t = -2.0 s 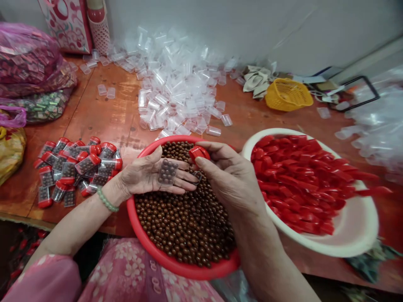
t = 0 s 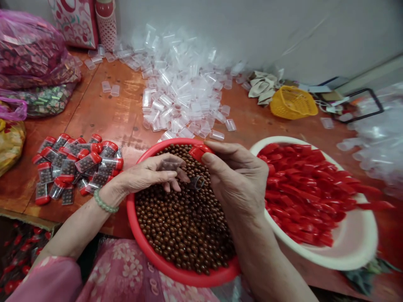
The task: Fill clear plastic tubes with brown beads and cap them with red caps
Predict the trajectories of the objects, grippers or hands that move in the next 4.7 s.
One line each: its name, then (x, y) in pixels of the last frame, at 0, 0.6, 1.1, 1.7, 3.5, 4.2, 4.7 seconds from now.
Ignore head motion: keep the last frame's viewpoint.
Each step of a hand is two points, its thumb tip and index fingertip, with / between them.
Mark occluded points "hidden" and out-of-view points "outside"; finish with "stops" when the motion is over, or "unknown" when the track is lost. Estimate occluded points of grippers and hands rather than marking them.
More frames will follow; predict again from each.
clear plastic tube of brown beads: (170, 164) (178, 170) (175, 167) (171, 164) hidden (99, 167) (99, 167)
red plastic cap: (200, 153) (186, 154) (180, 156) (175, 154) hidden (105, 159) (105, 159)
clear plastic tube of brown beads: (199, 182) (199, 182) (199, 182) (199, 182) (199, 182) (198, 178) (190, 176)
left hand: (185, 178)/(188, 169) (193, 179)/(191, 179) (190, 173)/(183, 176) (187, 170)/(177, 177) unknown
right hand: (200, 155)/(205, 146) (188, 158)/(192, 149) (183, 160)/(182, 155) (167, 173)/(173, 149) (216, 173)/(213, 160) (195, 183)/(200, 169) (190, 182)/(194, 163)

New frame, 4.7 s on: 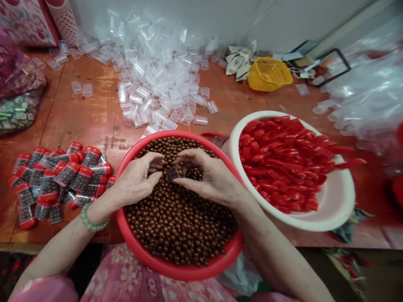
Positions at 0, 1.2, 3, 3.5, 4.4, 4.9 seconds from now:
clear plastic tube of brown beads: (174, 173) (172, 176) (159, 170) (154, 167) (153, 167) (153, 173)
red plastic cap: hidden hidden hidden (185, 170) (173, 182) (165, 187)
left hand: (162, 174)/(169, 161) (173, 190)/(185, 170) (178, 176)/(176, 167) (170, 172)/(170, 163) (171, 178)/(170, 156) (169, 186)/(169, 167)
right hand: (176, 179)/(177, 159) (173, 187)/(172, 170) unknown

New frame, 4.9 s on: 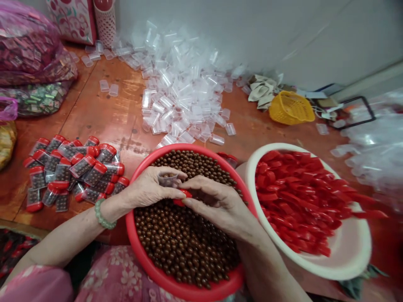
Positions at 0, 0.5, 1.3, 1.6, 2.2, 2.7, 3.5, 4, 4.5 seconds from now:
clear plastic tube of brown beads: (168, 180) (171, 182) (170, 182) (168, 182) (171, 187) (170, 188) (169, 202) (176, 204) (157, 200)
red plastic cap: (183, 197) (205, 173) (173, 174) (171, 175) (172, 181) (170, 181) (174, 184) (177, 189) (160, 186)
left hand: (187, 197)/(189, 178) (188, 196)/(189, 188) (187, 197)/(181, 195) (189, 197)/(176, 196) (190, 204)/(184, 202) (187, 204)/(181, 203) (174, 155)/(183, 198) (170, 175)/(179, 195) (151, 175)/(166, 190)
right hand: (182, 199)/(176, 189) (203, 178)/(209, 170) (176, 178)/(174, 172) (175, 184)/(173, 179) (173, 185)/(166, 177) (171, 189)/(165, 177) (161, 209)/(167, 172) (166, 213)/(173, 184) (163, 210)/(178, 170)

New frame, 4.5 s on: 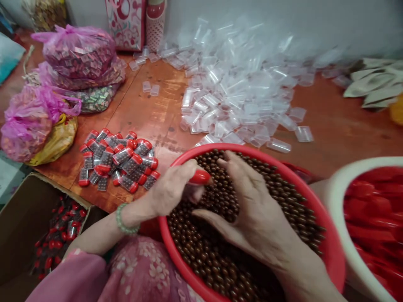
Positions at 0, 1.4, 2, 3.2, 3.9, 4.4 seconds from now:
clear plastic tube: hidden hidden (213, 130) hidden (224, 190) (225, 184)
empty clear plastic tube: hidden hidden (208, 111) (214, 166) (208, 153) (208, 153)
left hand: (192, 164)/(206, 183) (205, 141)/(214, 135) (234, 112)/(228, 107) (197, 186)/(196, 188) (223, 205)/(230, 191) (231, 203)/(240, 174)
right hand: (199, 204)/(226, 160) (252, 176)/(246, 164) (254, 166)/(258, 147) (260, 199)/(250, 202) (247, 214)/(237, 194) (255, 209)/(251, 191)

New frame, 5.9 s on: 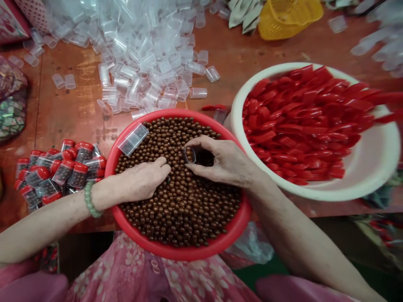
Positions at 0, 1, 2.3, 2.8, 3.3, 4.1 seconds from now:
clear plastic tube: (166, 179) (145, 162) (135, 159) (132, 166) (122, 175) (130, 173)
red plastic cap: hidden hidden hidden (158, 153) (137, 176) (135, 167)
left hand: (156, 178)/(164, 178) (150, 176)/(156, 152) (141, 171)/(148, 142) (147, 172)/(148, 156) (140, 178)/(139, 170) (143, 178)/(144, 173)
right hand: (190, 163)/(184, 151) (260, 151)/(263, 151) unknown

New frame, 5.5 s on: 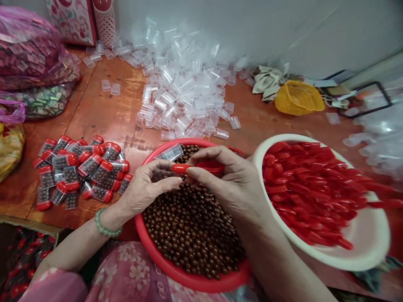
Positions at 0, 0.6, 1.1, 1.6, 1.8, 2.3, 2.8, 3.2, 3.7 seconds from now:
clear plastic tube: (165, 175) (160, 173) (168, 177) (168, 176) (168, 176) (168, 175) (172, 185) stops
red plastic cap: (181, 169) (183, 178) (194, 174) (192, 185) (191, 185) (196, 175) (183, 178) (177, 181) (174, 181)
left hand: (184, 181)/(179, 172) (178, 171)/(174, 171) (192, 177)/(190, 181) (195, 182)/(189, 187) (198, 184)/(187, 188) (197, 181)/(192, 179) (205, 201)/(188, 198) (195, 201)/(187, 201) (193, 202)/(184, 199)
right hand: (186, 169)/(191, 163) (185, 188)/(185, 171) (184, 181)/(196, 167) (178, 185)/(176, 171) (179, 186)/(175, 173) (191, 181)/(193, 169) (181, 184)/(178, 178) (181, 184)/(171, 181) (176, 189)/(167, 175)

